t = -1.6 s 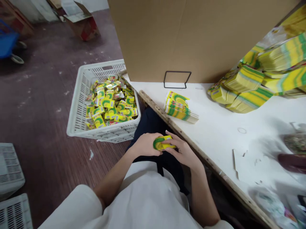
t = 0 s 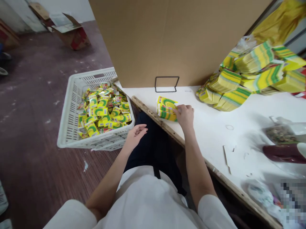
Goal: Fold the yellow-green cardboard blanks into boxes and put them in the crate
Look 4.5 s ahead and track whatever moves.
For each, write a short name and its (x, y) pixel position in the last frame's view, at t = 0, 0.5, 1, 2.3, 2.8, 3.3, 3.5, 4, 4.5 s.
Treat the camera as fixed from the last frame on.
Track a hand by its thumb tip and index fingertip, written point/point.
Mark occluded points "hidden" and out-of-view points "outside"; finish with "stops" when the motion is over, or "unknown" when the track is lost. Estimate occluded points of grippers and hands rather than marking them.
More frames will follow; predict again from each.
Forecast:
yellow-green cardboard box blank: (168, 104) (144, 129) (152, 132) (163, 146) (160, 143) (159, 145) (159, 142) hidden hidden
left hand: (147, 129)/(146, 126) (137, 125)/(150, 122) (146, 128)/(151, 127) (169, 158)/(168, 137) (161, 152)/(162, 134) (159, 154)/(161, 139) (159, 153)/(161, 139) (136, 123)/(127, 119) (145, 128)/(140, 123)
right hand: (174, 109)/(177, 107) (152, 139)/(154, 137) (151, 142)/(155, 135) (163, 142)/(163, 129) (162, 143)/(162, 130) (161, 149)/(157, 144) (159, 148)/(159, 140) (177, 120)/(177, 118) (174, 108)/(175, 103)

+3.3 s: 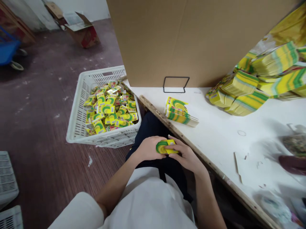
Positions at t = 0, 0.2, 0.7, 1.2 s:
left hand: (166, 156)/(168, 141) (166, 155)/(168, 141) (144, 124)/(135, 118) (152, 128)/(147, 123)
right hand: (168, 151)/(164, 146) (166, 150)/(166, 141) (186, 123)/(186, 120) (182, 110)/(184, 104)

